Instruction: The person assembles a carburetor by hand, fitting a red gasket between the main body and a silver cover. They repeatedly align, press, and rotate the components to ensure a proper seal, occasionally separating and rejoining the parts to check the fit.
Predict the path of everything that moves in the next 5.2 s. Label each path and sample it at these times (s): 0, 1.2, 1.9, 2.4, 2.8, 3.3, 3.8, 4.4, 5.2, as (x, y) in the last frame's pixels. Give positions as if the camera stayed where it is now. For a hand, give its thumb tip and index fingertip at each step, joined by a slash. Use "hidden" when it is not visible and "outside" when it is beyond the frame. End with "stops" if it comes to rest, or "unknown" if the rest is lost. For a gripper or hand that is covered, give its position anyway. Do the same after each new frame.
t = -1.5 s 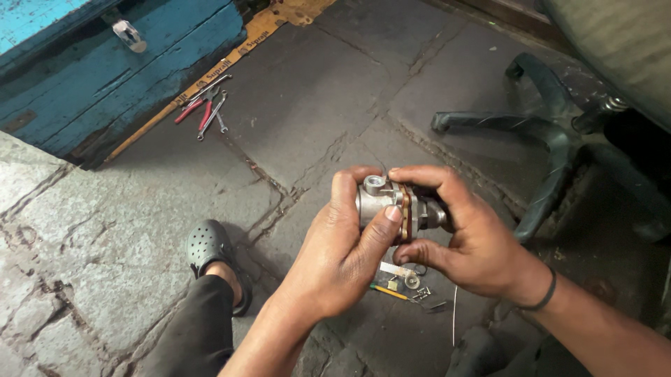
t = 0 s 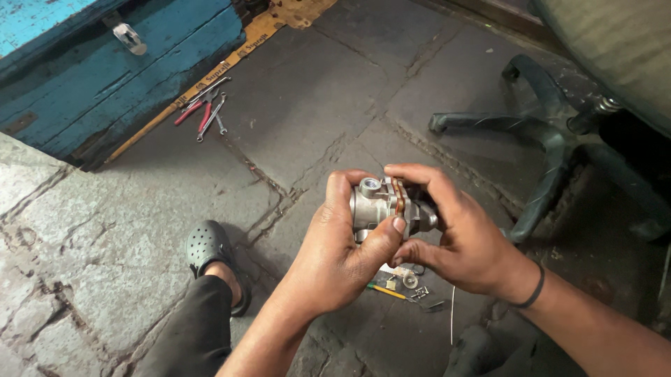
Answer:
left hand: (397, 221)/(372, 183) (378, 213)/(373, 182) (391, 216)/(373, 186) (389, 213)/(369, 184) (390, 215)/(372, 186) (384, 215)/(370, 186) (396, 217)/(375, 184) (415, 241)/(377, 186) (411, 251)/(382, 189)

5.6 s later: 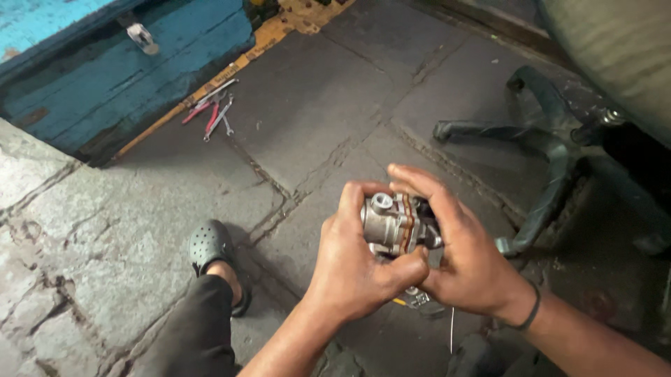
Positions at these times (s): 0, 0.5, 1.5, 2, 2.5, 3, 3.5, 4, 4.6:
silver carburetor assembly with red gasket: (398, 223) (395, 214) (391, 264) (399, 260) (420, 202) (390, 214) (369, 206) (382, 200) (386, 188)
left hand: (416, 250)/(388, 195) (416, 236)/(380, 189) (403, 307)/(393, 209) (400, 302)/(389, 205) (361, 175)/(360, 178) (377, 175)/(397, 179) (350, 167)/(380, 191) (340, 180)/(369, 169) (351, 153)/(387, 153)
right hand: (394, 262)/(400, 169) (417, 262)/(404, 161) (407, 231)/(372, 251) (400, 226)/(369, 253) (447, 169)/(394, 181) (391, 194)/(380, 166) (412, 171)/(394, 164) (392, 228)/(386, 161) (398, 221)/(397, 146)

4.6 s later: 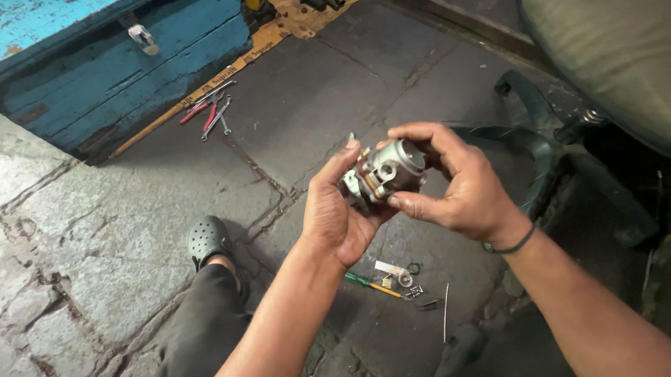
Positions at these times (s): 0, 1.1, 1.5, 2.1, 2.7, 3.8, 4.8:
silver carburetor assembly with red gasket: (384, 174) (388, 179) (388, 180) (387, 179) (377, 180) (367, 196) (367, 193)
left hand: (352, 142)/(385, 144) (357, 149)/(387, 156) (359, 150)/(384, 153) (355, 153)/(384, 149) (343, 166)/(381, 148) (333, 145)/(379, 168) (327, 152)/(372, 163)
right hand: (395, 204)/(394, 135) (391, 215)/(390, 143) (391, 217)/(387, 142) (383, 220)/(382, 132) (380, 226)/(379, 134) (369, 228)/(366, 165) (368, 226)/(367, 168)

